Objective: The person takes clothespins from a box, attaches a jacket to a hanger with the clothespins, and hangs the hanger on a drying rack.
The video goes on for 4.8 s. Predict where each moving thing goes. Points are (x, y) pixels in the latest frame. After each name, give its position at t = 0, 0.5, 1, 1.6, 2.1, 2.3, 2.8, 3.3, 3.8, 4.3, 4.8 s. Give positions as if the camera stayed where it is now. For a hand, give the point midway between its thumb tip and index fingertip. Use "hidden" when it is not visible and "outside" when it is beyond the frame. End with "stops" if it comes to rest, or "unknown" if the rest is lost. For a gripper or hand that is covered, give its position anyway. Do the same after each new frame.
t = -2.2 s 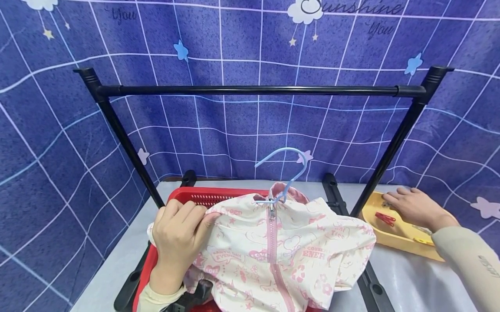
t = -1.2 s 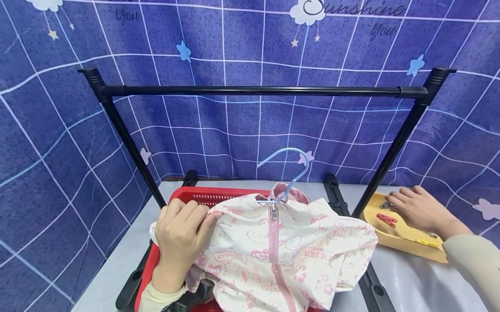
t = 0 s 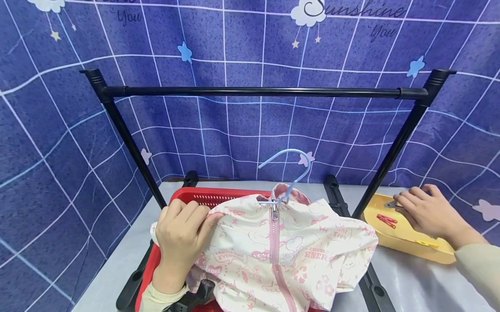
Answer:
gray clothespin: (394, 205) (393, 205) (389, 203) (386, 200) (385, 199) (385, 197) (383, 198) (380, 199) (376, 202) (370, 206) (364, 208)
right hand: (390, 204) (389, 204) (385, 203) (385, 199) (386, 197) (387, 197) (385, 197) (382, 199) (378, 203) (373, 206) (370, 208)

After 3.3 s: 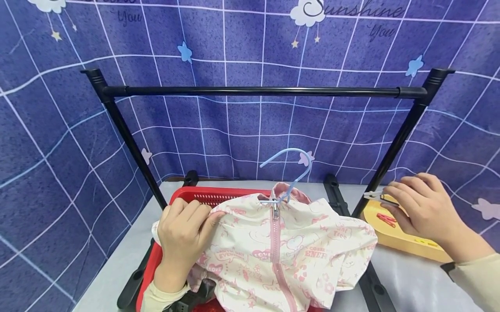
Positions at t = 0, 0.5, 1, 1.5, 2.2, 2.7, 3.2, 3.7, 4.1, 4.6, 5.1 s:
gray clothespin: (379, 198) (374, 201) (369, 204) (362, 207) (354, 211) (350, 211) (344, 215) (333, 219) (327, 220) (322, 221) (315, 220)
right hand: (381, 197) (377, 201) (371, 204) (368, 206) (360, 211) (359, 212) (347, 217) (338, 222) (333, 222) (327, 222) (319, 221)

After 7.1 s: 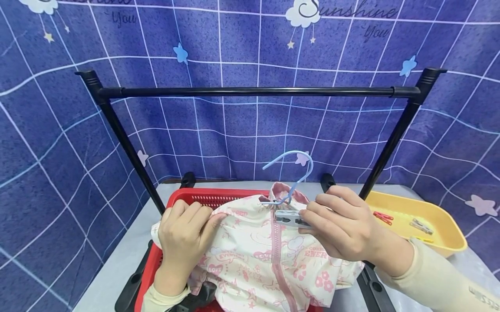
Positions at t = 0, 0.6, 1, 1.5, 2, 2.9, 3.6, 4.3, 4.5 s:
light blue hanger: (295, 186) (295, 187) (295, 187) (296, 187) (297, 186) (301, 186) (304, 183) stops
gray clothespin: (293, 218) (285, 218) (280, 218) (275, 217) (269, 214) (261, 215) (256, 211) stops
right hand: (299, 220) (290, 221) (286, 221) (282, 219) (274, 215) (263, 214) (258, 211) stops

